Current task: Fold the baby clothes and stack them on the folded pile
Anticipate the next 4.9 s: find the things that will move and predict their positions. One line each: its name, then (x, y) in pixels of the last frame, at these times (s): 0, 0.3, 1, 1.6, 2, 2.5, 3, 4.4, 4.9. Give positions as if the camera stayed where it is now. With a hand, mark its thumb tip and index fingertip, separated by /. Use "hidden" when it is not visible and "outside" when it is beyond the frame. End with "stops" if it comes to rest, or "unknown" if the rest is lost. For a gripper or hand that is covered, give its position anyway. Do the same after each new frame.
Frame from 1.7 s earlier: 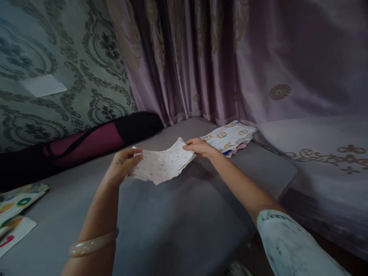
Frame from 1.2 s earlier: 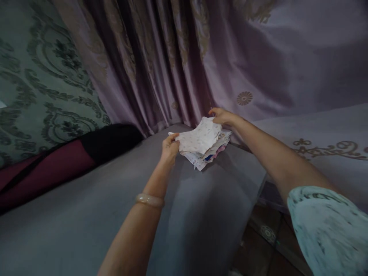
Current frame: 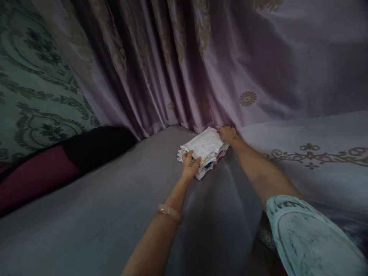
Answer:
folded white baby garment with faint print: (205, 144) (202, 147) (192, 152) stops
baby shirt with colorful letters: outside outside outside outside outside outside outside (69, 248) (77, 243)
left hand: (199, 158)/(193, 150) (195, 171)/(192, 163) (57, 244)/(50, 242) (19, 272)/(34, 263) outside unknown
right hand: (219, 133)/(217, 132) (206, 136)/(208, 135) (164, 149)/(164, 152) (67, 247)/(79, 243) (69, 246)/(80, 241) (71, 245)/(81, 241) (74, 243)/(83, 239) (61, 213)/(71, 212) (60, 214)/(72, 205)

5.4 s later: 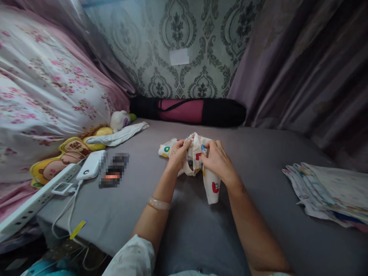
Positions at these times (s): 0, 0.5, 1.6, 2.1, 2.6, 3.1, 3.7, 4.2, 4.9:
baby shirt with colorful letters: (195, 159) (200, 160) (198, 164) (199, 166) (199, 166) (199, 164) (200, 165) (199, 160) (197, 159)
left hand: (193, 139)/(192, 144) (192, 146)/(193, 146) (199, 158)/(197, 155) (203, 159)/(198, 162) (199, 159)/(200, 163) (201, 153)/(199, 158) (199, 155)/(196, 156) (195, 151)/(193, 154) (180, 142)/(178, 143)
right hand: (203, 153)/(204, 148) (225, 155)/(220, 153) (207, 156)/(208, 159) (208, 156)/(210, 159) (207, 155)/(210, 161) (212, 151)/(213, 157) (209, 152)/(212, 154) (213, 147)/(214, 152) (208, 150)/(208, 149)

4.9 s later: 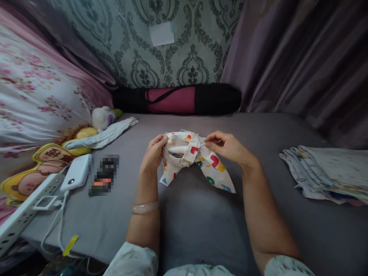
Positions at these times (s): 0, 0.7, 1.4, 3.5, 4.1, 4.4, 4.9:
baby shirt with colorful letters: (193, 156) (198, 153) (199, 153) (195, 104) (202, 114) (203, 101) (216, 132)
left hand: (172, 138)/(170, 139) (175, 135)/(180, 144) (178, 141)/(176, 141) (142, 28)/(140, 31) (142, 53)/(148, 60) (123, 24)/(135, 21) unknown
right hand: (204, 145)/(203, 143) (218, 134)/(218, 136) (216, 140)/(217, 141) (278, 1)/(268, 14) (253, 19)/(254, 39) (281, 6)/(272, 15) unknown

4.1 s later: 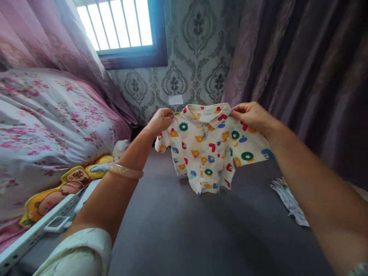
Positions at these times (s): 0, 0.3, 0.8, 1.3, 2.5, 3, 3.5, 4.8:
baby shirt with colorful letters: (204, 147) (205, 140) (212, 150) (203, 205) (198, 199) (200, 201) (201, 203) (196, 200)
left hand: (174, 116)/(176, 118) (171, 108)/(175, 106) (146, 105)/(151, 98) (173, 143)/(173, 147) (178, 159)/(178, 160) (195, 160)/(199, 159) (205, 165)/(204, 161) (165, 161)/(165, 159)
right hand: (224, 110)/(227, 115) (234, 107)/(232, 108) (261, 113)/(253, 107) (224, 149)/(222, 149) (207, 160)/(207, 161) (215, 160)/(219, 167) (224, 165)/(225, 166) (197, 164)/(199, 159)

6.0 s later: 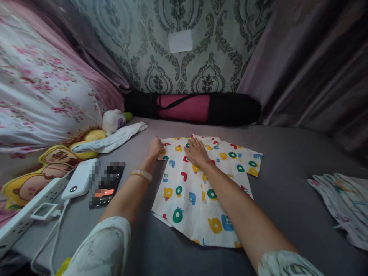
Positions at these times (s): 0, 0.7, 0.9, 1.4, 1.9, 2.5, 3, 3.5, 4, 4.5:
left hand: (162, 141)/(161, 141) (179, 149)/(178, 142) (192, 164)/(192, 152) (168, 172)/(168, 166) (165, 197)/(157, 201) (159, 202)/(152, 202) (165, 182)/(159, 181) (166, 170)/(171, 164) (207, 220)/(205, 194) (209, 265)/(211, 228)
right hand: (185, 147)/(189, 140) (196, 141)/(202, 134) (206, 143)/(215, 138) (220, 144)/(221, 138) (249, 203)/(253, 212) (253, 213)/(255, 217) (244, 203)/(240, 200) (218, 175)/(216, 163) (216, 205)/(212, 184) (222, 265)/(203, 240)

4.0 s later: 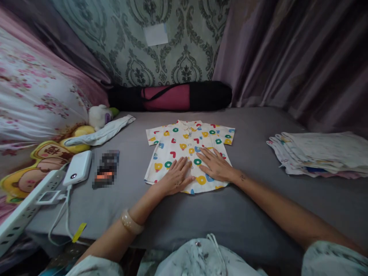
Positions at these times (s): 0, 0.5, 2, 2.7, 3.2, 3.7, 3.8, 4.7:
left hand: (193, 177)/(191, 161) (195, 198)/(196, 181) (182, 149)/(175, 143) (181, 149)/(171, 142) stops
right hand: (200, 167)/(197, 154) (204, 197)/(190, 188) (200, 126)/(202, 124) (192, 126)/(195, 122) (176, 129)/(179, 124) (172, 127)/(174, 123) (175, 126)/(177, 121) (187, 195)/(180, 177)

